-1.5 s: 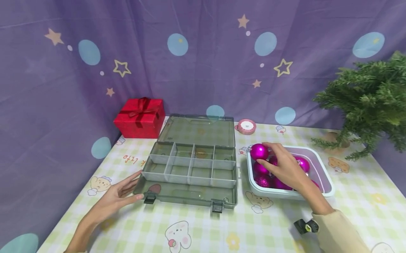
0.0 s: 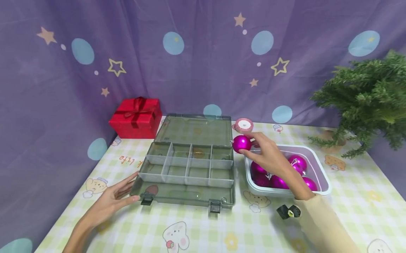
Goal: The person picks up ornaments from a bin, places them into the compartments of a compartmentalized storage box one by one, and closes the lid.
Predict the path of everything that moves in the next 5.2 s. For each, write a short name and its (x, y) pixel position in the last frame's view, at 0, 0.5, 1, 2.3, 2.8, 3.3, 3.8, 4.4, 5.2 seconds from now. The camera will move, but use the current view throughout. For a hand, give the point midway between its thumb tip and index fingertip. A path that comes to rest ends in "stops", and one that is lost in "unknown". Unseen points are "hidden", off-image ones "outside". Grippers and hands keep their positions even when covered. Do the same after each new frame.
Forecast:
shiny magenta ball ornament: (241, 144) (233, 146) (229, 147) (219, 157) stops
patterned magenta ball ornament: (296, 169) (296, 169) (296, 169) (296, 169) (296, 169) (290, 171) (289, 171) (286, 166) (268, 152)
right hand: (237, 143) (229, 141) (224, 145) (278, 153) (289, 162) (285, 166) (283, 168) (283, 163) (265, 150)

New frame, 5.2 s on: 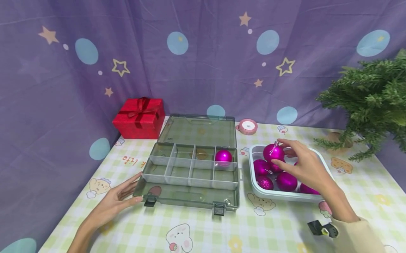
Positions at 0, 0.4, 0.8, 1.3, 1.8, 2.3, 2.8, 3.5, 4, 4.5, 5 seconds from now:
patterned magenta ball ornament: (273, 154) (258, 148) (242, 147) (226, 146) (215, 146) (203, 152) (206, 156) stops
right hand: (270, 152) (255, 146) (237, 143) (222, 143) (209, 142) (205, 142) (222, 142) (263, 148) (276, 156) (273, 161) (269, 162)

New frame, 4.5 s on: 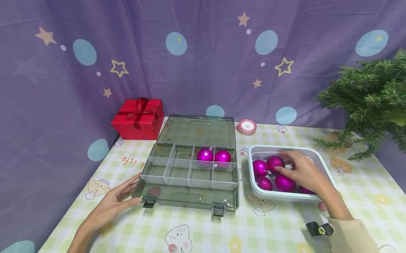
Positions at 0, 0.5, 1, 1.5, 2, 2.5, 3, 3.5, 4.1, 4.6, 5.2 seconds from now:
glittery magenta ball ornament: (275, 164) (275, 164) (276, 162) (275, 155) (263, 149) (245, 144) (224, 144) (204, 143) (191, 142) (186, 145) (183, 155)
right hand: (272, 161) (268, 162) (271, 160) (272, 154) (260, 148) (242, 142) (221, 142) (200, 142) (185, 140) (180, 142) (192, 141)

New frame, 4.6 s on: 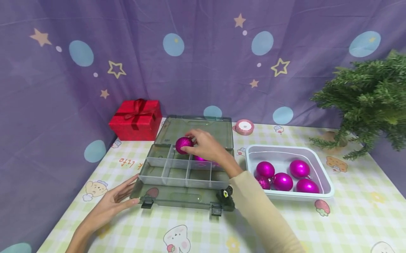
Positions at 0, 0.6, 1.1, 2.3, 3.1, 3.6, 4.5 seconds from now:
glittery magenta ball ornament: (184, 145) (181, 156) stops
satin magenta ball ornament: (265, 170) (265, 170) (265, 170) (265, 170) (262, 168) (262, 166) (250, 151)
right hand: (178, 142) (190, 141) (220, 143) (262, 163) (259, 167) (261, 165) (252, 149)

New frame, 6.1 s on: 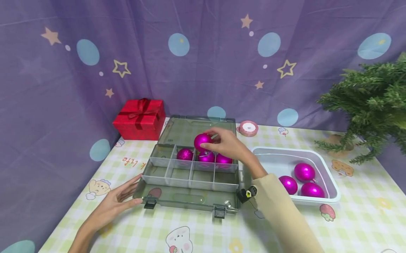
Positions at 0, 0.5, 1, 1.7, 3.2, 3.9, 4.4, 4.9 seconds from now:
satin magenta ball ornament: (203, 143) (188, 143) (174, 142) (166, 145) (166, 154) stops
right hand: (197, 140) (183, 139) (169, 139) (160, 142) (220, 144) (252, 155) (258, 169) (261, 178)

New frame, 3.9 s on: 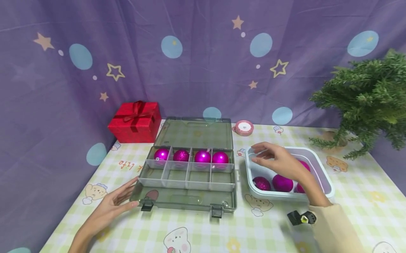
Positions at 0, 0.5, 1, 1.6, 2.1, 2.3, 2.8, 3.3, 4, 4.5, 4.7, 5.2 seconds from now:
glittery magenta ball ornament: (261, 184) (261, 184) (261, 184) (261, 183) (260, 179) (260, 174) (260, 166) (251, 164) (234, 165) (229, 165) (228, 166) (220, 175)
right hand: (247, 154) (253, 168) (257, 177) (254, 183) (254, 178) (255, 173) (255, 165) (247, 162) (230, 163) (225, 164) stops

